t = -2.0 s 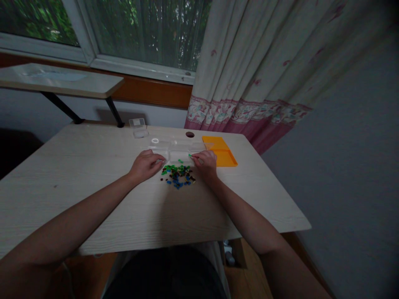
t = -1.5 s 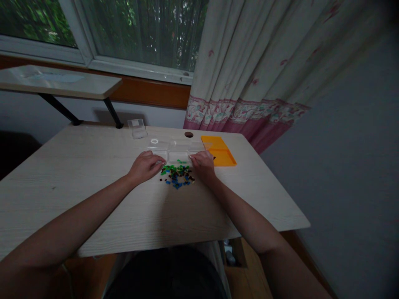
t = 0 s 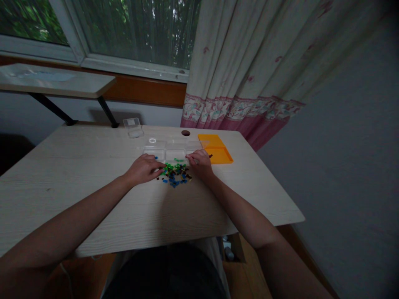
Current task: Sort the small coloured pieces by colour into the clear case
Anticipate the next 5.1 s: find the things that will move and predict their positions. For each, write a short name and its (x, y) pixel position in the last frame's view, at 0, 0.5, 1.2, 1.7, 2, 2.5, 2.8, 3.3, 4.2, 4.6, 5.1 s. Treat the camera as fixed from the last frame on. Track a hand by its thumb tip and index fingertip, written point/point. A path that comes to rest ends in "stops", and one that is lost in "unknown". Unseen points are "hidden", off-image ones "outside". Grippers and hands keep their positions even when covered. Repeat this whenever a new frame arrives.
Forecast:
small green piece: hidden hidden hidden hidden hidden hidden (165, 165) (169, 166) (183, 154) (182, 157) (182, 157)
left hand: (163, 171)/(165, 167) (164, 170)/(163, 168) (165, 169)/(162, 169) (163, 176)/(163, 172) (165, 174)/(163, 173) (165, 172)/(162, 172) (165, 167)/(162, 167) (167, 167)/(165, 166) (166, 163)/(163, 163) (166, 163)/(163, 163) (165, 169)/(166, 166)
right hand: (188, 156)/(186, 159) (188, 156)/(186, 159) (188, 157)/(186, 159) (187, 157)/(186, 160) (187, 157)/(186, 160) (188, 157)/(186, 159) (184, 160)/(183, 160) (170, 169)/(171, 168) (186, 154)/(184, 153) stops

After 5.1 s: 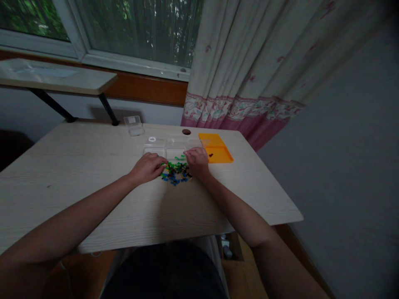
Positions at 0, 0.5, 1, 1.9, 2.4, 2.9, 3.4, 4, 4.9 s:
small green piece: hidden hidden (167, 166) (170, 164) (174, 162) (183, 153) (181, 157) stops
right hand: (186, 153)/(185, 154) (185, 154)/(184, 155) (185, 154)/(184, 155) (172, 169)/(171, 166) (174, 165)/(174, 165) (186, 154)/(185, 155) stops

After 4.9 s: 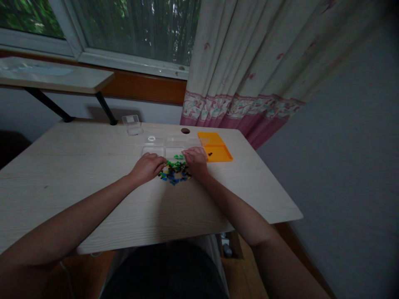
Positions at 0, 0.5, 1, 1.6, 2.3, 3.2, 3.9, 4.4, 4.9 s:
small green piece: (166, 163) (170, 163) (173, 163) (176, 150) stops
left hand: (166, 165)/(165, 164) (167, 167)/(166, 164) (167, 167)/(166, 164) (166, 167)/(167, 165) (167, 174)/(168, 171) (164, 171)/(166, 168) (157, 177)/(163, 173) (158, 178)/(163, 175) (160, 176)/(164, 174)
right hand: (184, 153)/(183, 154) (173, 167)/(172, 164) (175, 165)/(173, 165) (185, 152)/(184, 153) (184, 153)/(183, 154) stops

